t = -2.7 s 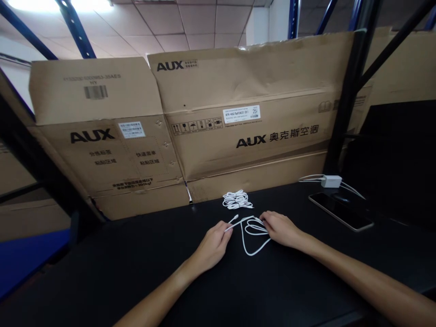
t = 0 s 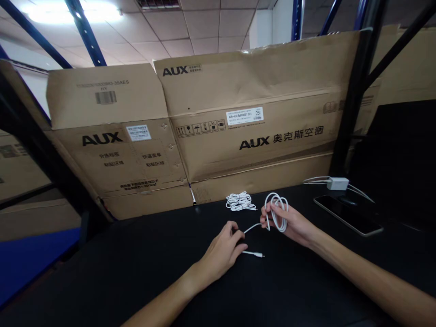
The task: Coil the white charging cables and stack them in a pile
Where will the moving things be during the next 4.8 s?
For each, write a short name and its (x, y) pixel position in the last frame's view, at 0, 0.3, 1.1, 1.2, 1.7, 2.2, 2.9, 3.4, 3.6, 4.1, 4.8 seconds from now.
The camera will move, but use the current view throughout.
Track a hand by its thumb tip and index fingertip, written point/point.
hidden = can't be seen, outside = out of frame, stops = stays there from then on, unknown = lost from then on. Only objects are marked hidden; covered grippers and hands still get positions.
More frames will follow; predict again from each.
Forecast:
white charging cable: (274, 213) (273, 213) (276, 212) (276, 213) (276, 210) (272, 215) (257, 224) (258, 236) (258, 233) (267, 233) (263, 228)
left hand: (246, 246)/(246, 239) (249, 258)/(245, 261) (260, 261)/(268, 257) (261, 257)/(270, 261) (236, 234)/(228, 218) (270, 269)/(270, 250) (259, 245)/(256, 246) (248, 241)/(255, 236) (249, 238)/(251, 239) (238, 239)/(255, 234) (260, 244)/(267, 265)
right hand: (272, 204)/(267, 211) (269, 204)/(265, 211) (271, 201)/(269, 204) (271, 201)/(270, 202) (272, 202)/(270, 202) (267, 210)/(260, 208) (264, 224)/(252, 224) (258, 250)/(260, 245) (257, 242)/(259, 239) (261, 240)/(263, 247) (260, 213)/(250, 227)

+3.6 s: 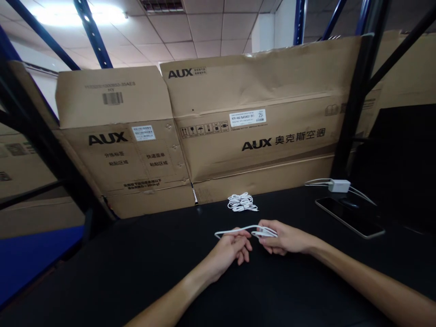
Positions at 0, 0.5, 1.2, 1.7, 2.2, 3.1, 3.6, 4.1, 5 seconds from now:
white charging cable: (260, 233) (269, 233) (265, 228) (271, 220) (259, 241) (261, 232) (260, 227) (254, 234) (252, 237)
left hand: (251, 238)/(253, 239) (240, 239)/(257, 234) (263, 244)/(269, 265) (232, 222)/(232, 224) (214, 217)/(215, 220) (256, 245)/(262, 252) (260, 251)/(264, 259) (264, 249)/(266, 258) (262, 240)/(262, 254)
right hand: (259, 242)/(261, 239) (263, 240)/(265, 247) (262, 213)/(253, 227) (261, 224)/(264, 221) (252, 256)/(253, 243) (257, 239)/(254, 242) (255, 232)/(256, 236) (257, 239)/(258, 237) (258, 246)/(255, 242)

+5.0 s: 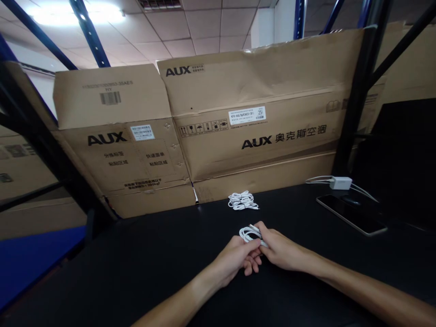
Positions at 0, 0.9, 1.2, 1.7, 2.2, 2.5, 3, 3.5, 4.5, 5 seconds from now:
white charging cable: (252, 235) (253, 234) (253, 233) (253, 232) (255, 233) (253, 231) (251, 229) (252, 225) (258, 236) (254, 235)
left hand: (263, 238)/(262, 252) (258, 236)/(256, 249) (258, 235)/(256, 248) (259, 236)/(258, 252) (259, 239)/(257, 257) (259, 238)/(257, 257) (260, 236)/(260, 252) (256, 233)/(256, 247) (251, 240)/(256, 247) (250, 240)/(254, 247)
right hand: (259, 244)/(256, 240) (255, 244)/(252, 239) (255, 243)/(253, 237) (257, 240)/(255, 239) (257, 242)/(263, 245) (259, 240)/(260, 245) (261, 242)/(261, 246) (254, 235)/(260, 240) (258, 241)/(253, 236) (262, 234)/(249, 218)

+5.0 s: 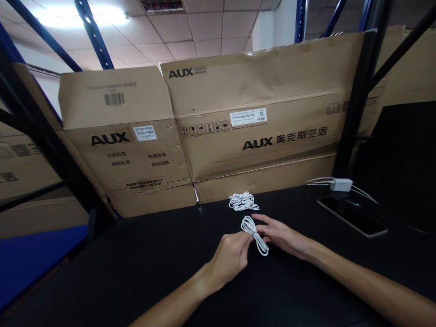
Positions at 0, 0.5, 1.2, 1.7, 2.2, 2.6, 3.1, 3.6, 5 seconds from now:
white charging cable: (255, 235) (256, 240) (261, 243) (254, 235) (257, 236) (253, 219) (245, 208) stops
left hand: (250, 240)/(254, 247) (248, 238)/(254, 248) (247, 247)/(254, 245) (256, 239)/(258, 247) (254, 240)/(250, 242) (248, 221)/(248, 220) (248, 268)/(252, 237) unknown
right hand: (263, 235)/(250, 218) (263, 247)/(259, 241) (255, 237)/(259, 249) (258, 237)/(251, 232) (259, 241)/(254, 245) (257, 227)/(255, 210) (279, 264)/(264, 230) unknown

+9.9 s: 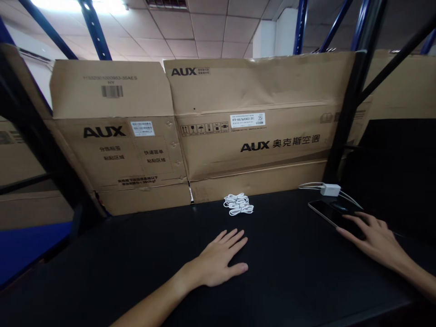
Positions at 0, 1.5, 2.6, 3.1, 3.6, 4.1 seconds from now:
right hand: (340, 231)/(343, 217) (352, 232)/(362, 228) (346, 220)/(364, 228) (350, 223)/(363, 226) stops

